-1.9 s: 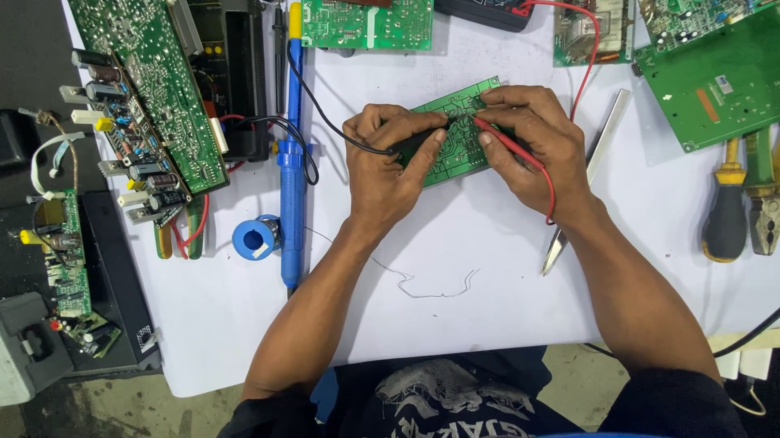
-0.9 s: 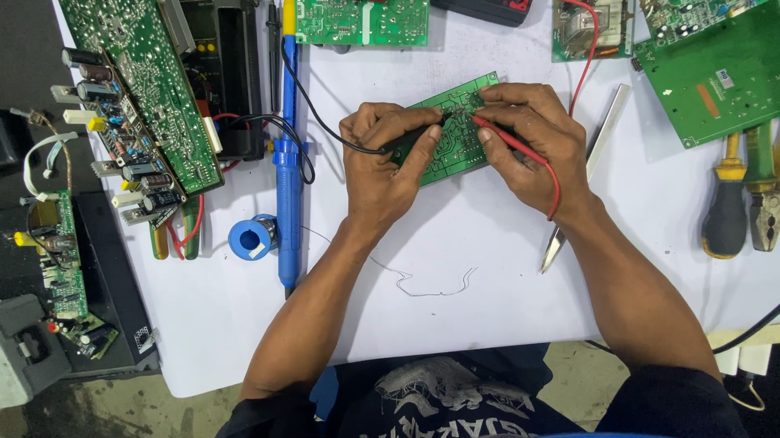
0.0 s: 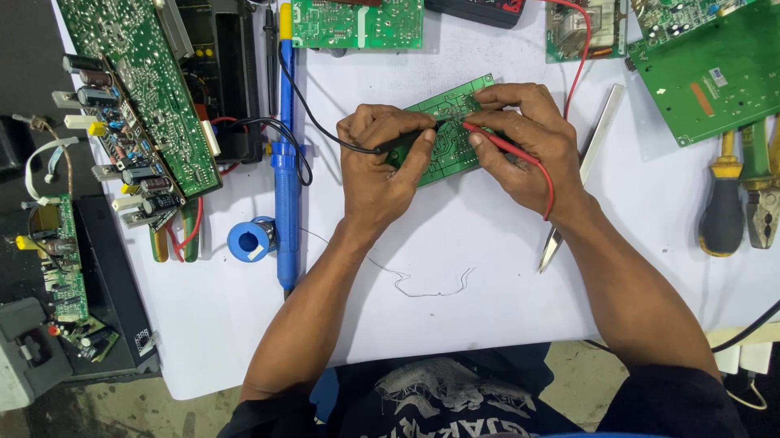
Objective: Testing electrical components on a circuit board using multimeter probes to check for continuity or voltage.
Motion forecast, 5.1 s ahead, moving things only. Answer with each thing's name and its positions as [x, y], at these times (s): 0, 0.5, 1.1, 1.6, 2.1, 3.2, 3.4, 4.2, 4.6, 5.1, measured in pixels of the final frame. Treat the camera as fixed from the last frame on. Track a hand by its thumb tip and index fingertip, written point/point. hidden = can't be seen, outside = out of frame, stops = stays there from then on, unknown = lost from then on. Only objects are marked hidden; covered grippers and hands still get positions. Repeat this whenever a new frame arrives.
red multimeter probe: [498, 141] [500, 139] [506, 138] [506, 131] [507, 132] [509, 121] [504, 124] stops
left hand: [430, 129]/[432, 126] [429, 128]/[434, 122] [434, 130]/[436, 121] [436, 131]/[437, 115] [438, 129]/[436, 106] stops
right hand: [471, 132]/[465, 117] [472, 131]/[467, 116] [479, 125]/[473, 112] [483, 118]/[481, 98] [482, 122]/[479, 101] [484, 110]/[480, 93] [480, 116]/[478, 94] stops

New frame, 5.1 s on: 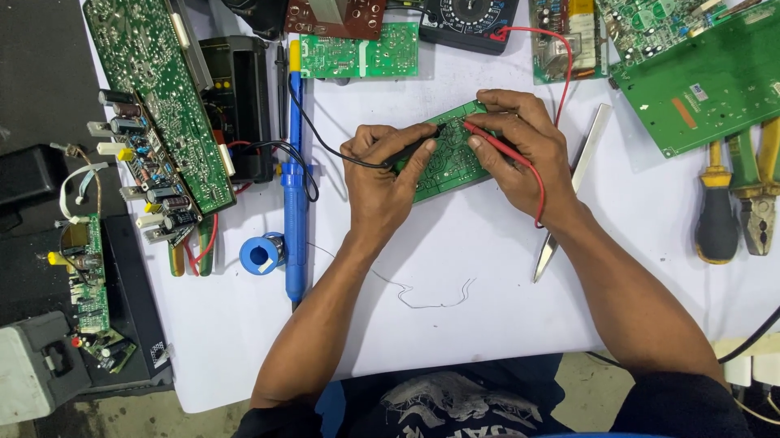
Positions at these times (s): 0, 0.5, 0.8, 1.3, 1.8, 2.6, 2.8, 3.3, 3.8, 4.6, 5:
small green circuit board: [440, 155] [441, 155] [440, 154] [440, 153] [440, 153] [439, 156] [436, 154] [425, 152] [427, 141] [417, 144] [417, 144]
black multimeter probe: [408, 150] [409, 151] [408, 149] [413, 150] [412, 152] [395, 157] [390, 154] [351, 91] stops
red multimeter probe: [497, 144] [497, 144] [497, 143] [499, 143] [498, 147] [489, 161] [484, 160] [505, 218] stops
long metal tweezers: [578, 178] [578, 178] [578, 178] [578, 178] [578, 178] [578, 178] [578, 178] [568, 197] [710, 148] [528, 111] [566, 91]
left hand: [432, 142]/[430, 129] [431, 142]/[431, 130] [430, 141]/[430, 129] [433, 145]/[431, 133] [433, 147]/[433, 134] [422, 149]/[423, 145] [414, 146]/[415, 140] [447, 178]/[373, 110] [445, 182]/[390, 111] [484, 208]/[489, 171] [469, 193]/[472, 185]
right hand: [473, 137]/[469, 117] [474, 136]/[470, 117] [473, 135]/[471, 117] [473, 136]/[467, 118] [474, 140]/[467, 125] [465, 155]/[458, 139] [466, 148]/[458, 133] [546, 219]/[584, 193] [695, 197]/[705, 188] [533, 134]/[522, 136] [510, 173]/[491, 155]

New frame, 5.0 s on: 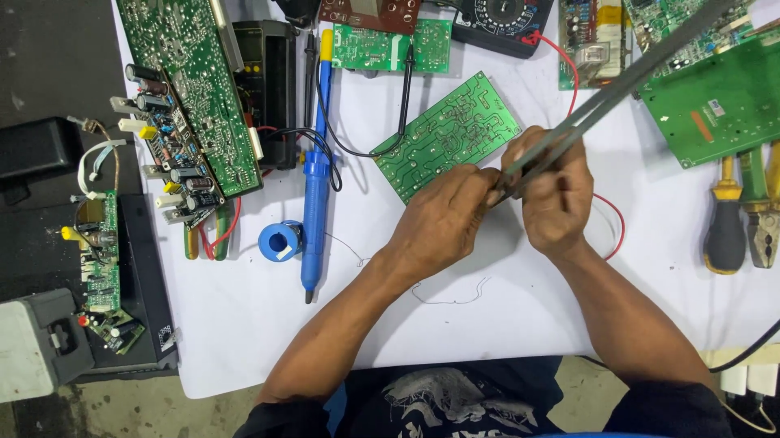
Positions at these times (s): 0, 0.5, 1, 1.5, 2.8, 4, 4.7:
long metal tweezers: [609, 97] [593, 188] [532, 199] [539, 191] [561, 189] [559, 198] [539, 205]
left hand: [495, 193]/[497, 185] [457, 155]/[427, 96] [467, 186]/[423, 109] [467, 176]/[422, 109] [467, 176]/[419, 108] [467, 176]/[417, 108] [462, 183]/[421, 110]
right hand: [543, 174]/[521, 156] [499, 133]/[505, 125] [467, 156]/[471, 127] [469, 159]/[476, 124] [480, 150]/[483, 146] [482, 150]/[487, 139] [480, 147]/[474, 134]

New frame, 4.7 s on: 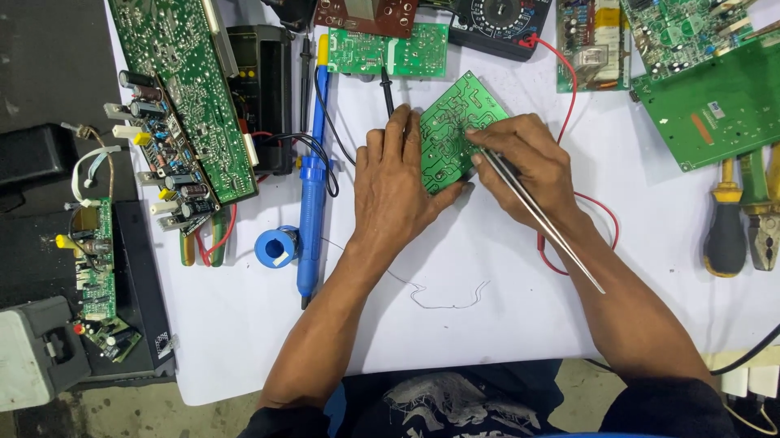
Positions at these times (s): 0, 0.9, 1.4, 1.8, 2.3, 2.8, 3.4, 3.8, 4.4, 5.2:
left hand: [459, 188]/[417, 114] [459, 191]/[418, 115] [458, 192]/[421, 116] [458, 193]/[422, 117] [458, 192]/[422, 116] [459, 193]/[421, 118] [460, 191]/[420, 117] [459, 191]/[421, 117] [452, 203]/[429, 120] [457, 200]/[427, 122]
right hand: [477, 152]/[471, 139] [473, 149]/[465, 137] [471, 149]/[466, 137] [476, 143]/[471, 129] [476, 142]/[471, 127] [467, 152]/[464, 139] [468, 153]/[463, 139] [466, 153]/[463, 139] [470, 154]/[469, 144] [458, 164]/[460, 154]

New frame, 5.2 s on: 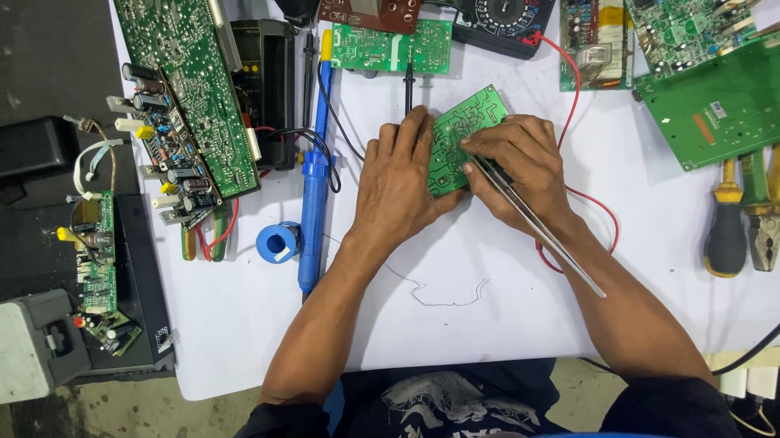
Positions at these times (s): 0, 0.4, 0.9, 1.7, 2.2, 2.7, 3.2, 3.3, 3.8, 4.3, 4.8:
long metal tweezers: [531, 219] [532, 215] [539, 217] [532, 226] [534, 216] [529, 220] [536, 217] [534, 225] [537, 223] [531, 227] [547, 230]
right hand: [461, 162]/[463, 151] [470, 152]/[472, 141] [472, 154]/[474, 147] [463, 165]/[465, 159] [472, 152]/[471, 144] [465, 159]/[467, 150] [470, 155]/[470, 147] [462, 166]/[462, 160] [470, 159]/[470, 155] [467, 162]/[468, 160] [466, 168]/[469, 168]

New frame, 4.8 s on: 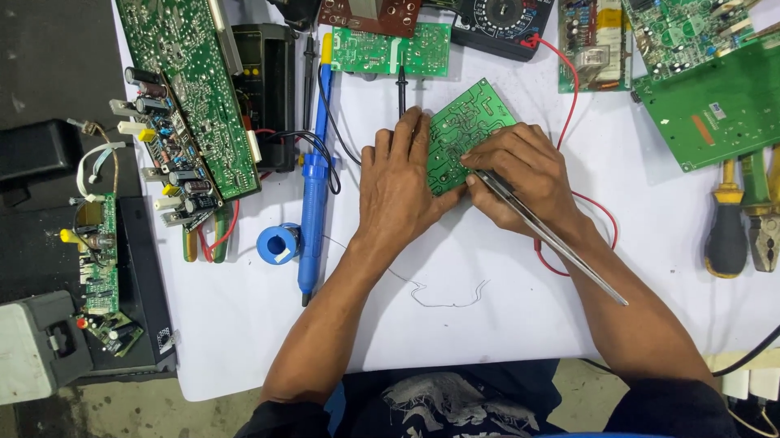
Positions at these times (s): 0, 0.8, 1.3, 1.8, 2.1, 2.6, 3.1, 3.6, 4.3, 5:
long metal tweezers: [545, 231] [548, 225] [546, 221] [540, 214] [542, 215] [543, 210] [532, 212] [534, 210] [545, 210] [537, 213]
right hand: [465, 170]/[467, 170] [462, 168]/[465, 167] [466, 161]/[468, 155] [470, 153]/[472, 148] [467, 156]/[469, 150] [481, 143]/[480, 138] [477, 144]/[474, 139] [473, 149]/[473, 142] [477, 148]/[478, 142] [479, 145]/[481, 140]

